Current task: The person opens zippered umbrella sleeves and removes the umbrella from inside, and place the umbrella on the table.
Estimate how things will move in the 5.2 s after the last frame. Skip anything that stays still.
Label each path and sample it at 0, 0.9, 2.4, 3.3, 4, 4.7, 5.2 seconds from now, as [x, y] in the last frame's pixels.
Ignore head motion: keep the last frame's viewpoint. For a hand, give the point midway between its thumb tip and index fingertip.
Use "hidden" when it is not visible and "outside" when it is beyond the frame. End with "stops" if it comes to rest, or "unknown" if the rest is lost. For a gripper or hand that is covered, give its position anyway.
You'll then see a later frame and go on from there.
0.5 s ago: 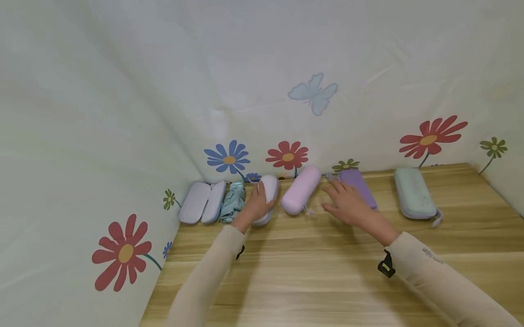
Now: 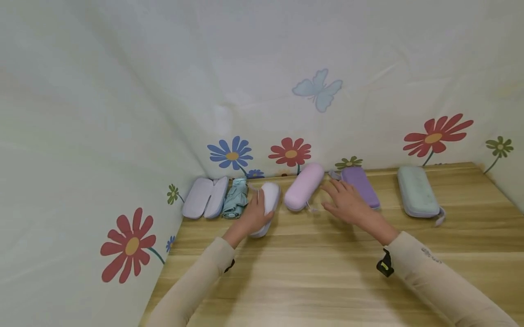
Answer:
pale lavender zippered umbrella case: [264, 209] [282, 233] [317, 238] [315, 237] [315, 237] [318, 231] [318, 231]
left hand: [262, 199] [280, 238] [307, 247] [309, 228] [310, 231] [314, 221] [312, 244]
right hand: [316, 194] [313, 201] [326, 219] [326, 220] [336, 221] [342, 215] [331, 204]

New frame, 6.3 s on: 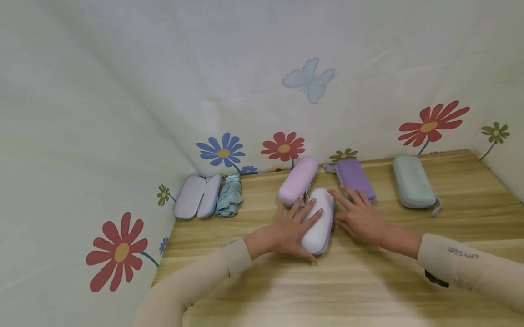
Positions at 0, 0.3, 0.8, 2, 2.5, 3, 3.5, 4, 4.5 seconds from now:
pale lavender zippered umbrella case: [318, 222] [319, 222] [322, 221] [335, 231] [330, 222] [320, 219] stops
left hand: [315, 233] [317, 231] [324, 228] [322, 230] [320, 220] [311, 214] [306, 224] [305, 235] [307, 234]
right hand: [330, 221] [330, 220] [336, 228] [346, 217] [353, 214] [341, 219] [337, 210] [336, 210] [334, 217]

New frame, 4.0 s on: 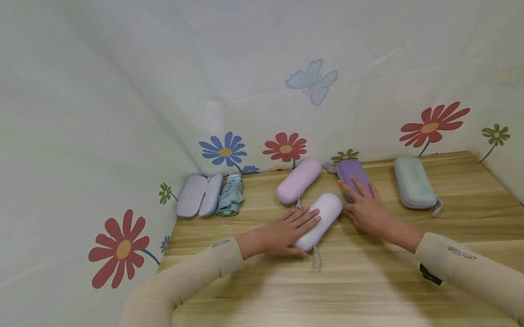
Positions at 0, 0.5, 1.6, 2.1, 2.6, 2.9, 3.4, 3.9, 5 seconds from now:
left hand: [306, 234] [308, 233] [312, 232] [311, 230] [305, 225] [302, 223] stops
right hand: [337, 210] [335, 217] [330, 214] [328, 216] [323, 217] [320, 219] [315, 225] [315, 223] [336, 195]

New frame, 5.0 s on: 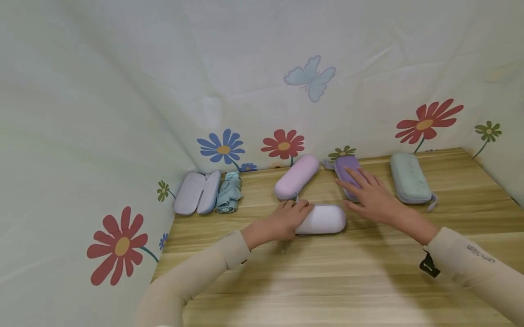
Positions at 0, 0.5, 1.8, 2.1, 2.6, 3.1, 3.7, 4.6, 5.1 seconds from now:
pale lavender zippered umbrella case: [316, 220] [304, 234] [282, 235] [281, 233] [280, 233] [281, 233] [282, 233] [259, 219] [262, 219]
folded purple umbrella: hidden hidden [295, 230] [293, 228] [292, 227] [295, 226] [298, 223] [315, 239] [314, 241]
left hand: [300, 218] [299, 227] [280, 245] [278, 243] [279, 242] [278, 242] [278, 243] [261, 228] [285, 226]
right hand: [333, 191] [327, 193] [282, 216] [280, 216] [281, 219] [280, 220] [285, 214] [297, 227] [310, 202]

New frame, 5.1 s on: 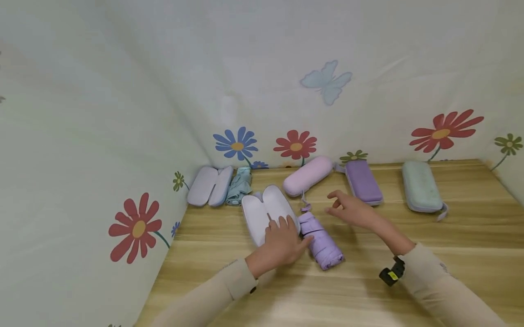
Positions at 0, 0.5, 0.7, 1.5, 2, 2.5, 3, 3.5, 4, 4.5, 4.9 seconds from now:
pale lavender zippered umbrella case: [270, 215] [269, 204] [272, 202] [279, 194] [275, 191] [277, 190] [271, 184] [271, 179] stops
folded purple umbrella: [320, 241] [320, 241] [320, 241] [321, 242] [313, 240] [306, 237] [286, 231] [279, 228] stops
left hand: [293, 224] [292, 214] [293, 218] [302, 214] [295, 213] [298, 210] [288, 207] [284, 204] [286, 201] [284, 207] unknown
right hand: [319, 202] [324, 204] [323, 203] [324, 203] [322, 199] [324, 197] [325, 198] [320, 199] [318, 198] [323, 196] [329, 198]

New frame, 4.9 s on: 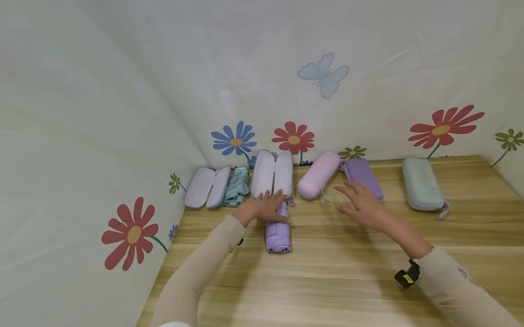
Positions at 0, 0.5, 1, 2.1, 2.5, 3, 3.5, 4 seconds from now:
pink zippered umbrella case: [318, 175] [318, 175] [320, 175] [319, 188] [323, 196] [330, 211] [331, 212] [327, 209]
right hand: [329, 196] [329, 196] [322, 203] [334, 208] [350, 193] [355, 193] [353, 195] [343, 197]

